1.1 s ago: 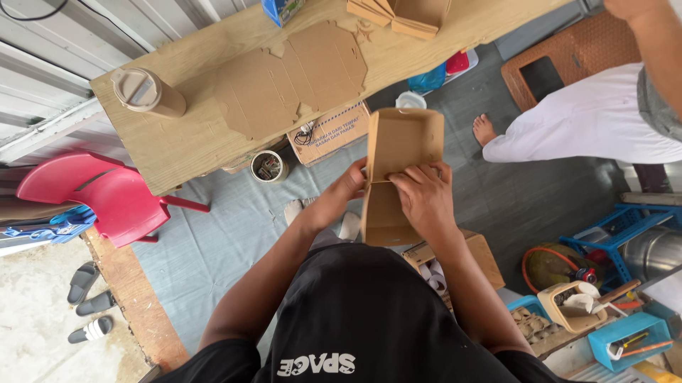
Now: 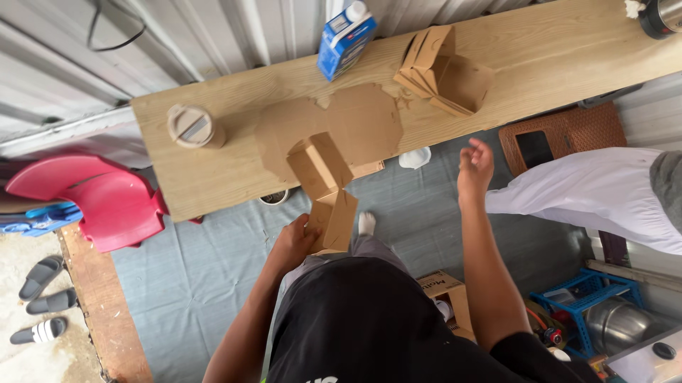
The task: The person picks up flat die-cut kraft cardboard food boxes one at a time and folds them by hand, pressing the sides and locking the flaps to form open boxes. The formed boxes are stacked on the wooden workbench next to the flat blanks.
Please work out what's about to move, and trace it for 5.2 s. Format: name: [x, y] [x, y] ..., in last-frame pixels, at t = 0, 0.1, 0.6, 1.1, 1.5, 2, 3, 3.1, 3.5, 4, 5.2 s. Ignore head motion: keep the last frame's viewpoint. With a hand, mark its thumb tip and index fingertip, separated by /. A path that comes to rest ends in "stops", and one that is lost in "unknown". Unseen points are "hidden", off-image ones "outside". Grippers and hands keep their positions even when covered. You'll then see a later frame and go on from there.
folded kraft cardboard box: [325, 194] [327, 186] [376, 142] [410, 102] [412, 105] [418, 105] [469, 134] [464, 135] [487, 133] [474, 82] [447, 97]
stack of nested kraft boxes: [442, 72] [442, 72] [421, 91] [420, 106] [420, 101] [427, 92] [444, 119] [444, 120] [472, 124] [469, 81] [445, 100]
flat die-cut cardboard blank: [330, 128] [330, 128] [330, 128] [330, 128] [330, 128] [330, 128] [330, 128] [330, 128] [330, 128] [330, 128] [301, 170]
left hand: [319, 227]/[313, 223] [322, 222]/[315, 220] [384, 164]/[380, 155] [412, 140]/[405, 133] [423, 141]/[412, 134] [432, 134]/[415, 123] [405, 165]/[408, 128] [404, 169]/[404, 136] [443, 174]/[427, 146] [376, 167]/[365, 154] [265, 206]/[261, 197]
right hand: [462, 141]/[472, 131] [474, 118]/[490, 109] [467, 93]/[477, 76] [449, 131]/[463, 121] [452, 143]/[480, 118] [461, 167]/[507, 121] [491, 112]/[474, 102] [481, 116]/[465, 109] [490, 116]/[479, 111] [476, 72]/[484, 72] [281, 212]/[269, 194]

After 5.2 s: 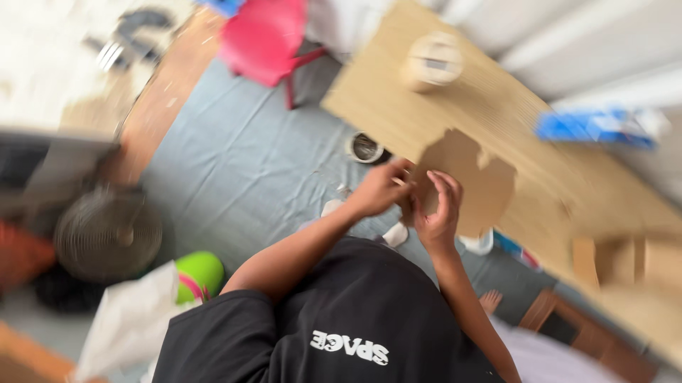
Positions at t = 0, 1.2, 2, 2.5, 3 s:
flat die-cut cardboard blank: [465, 185] [423, 144] [493, 179] [482, 181] [485, 169]
left hand: [412, 179]/[413, 168] [406, 154]/[409, 155] [404, 198]/[408, 195] [406, 187]/[410, 189] [409, 188]/[413, 182]
right hand: [416, 195]/[431, 176] [416, 155]/[420, 153] [412, 198]/[417, 200] [410, 195]/[415, 195] [407, 191]/[413, 191]

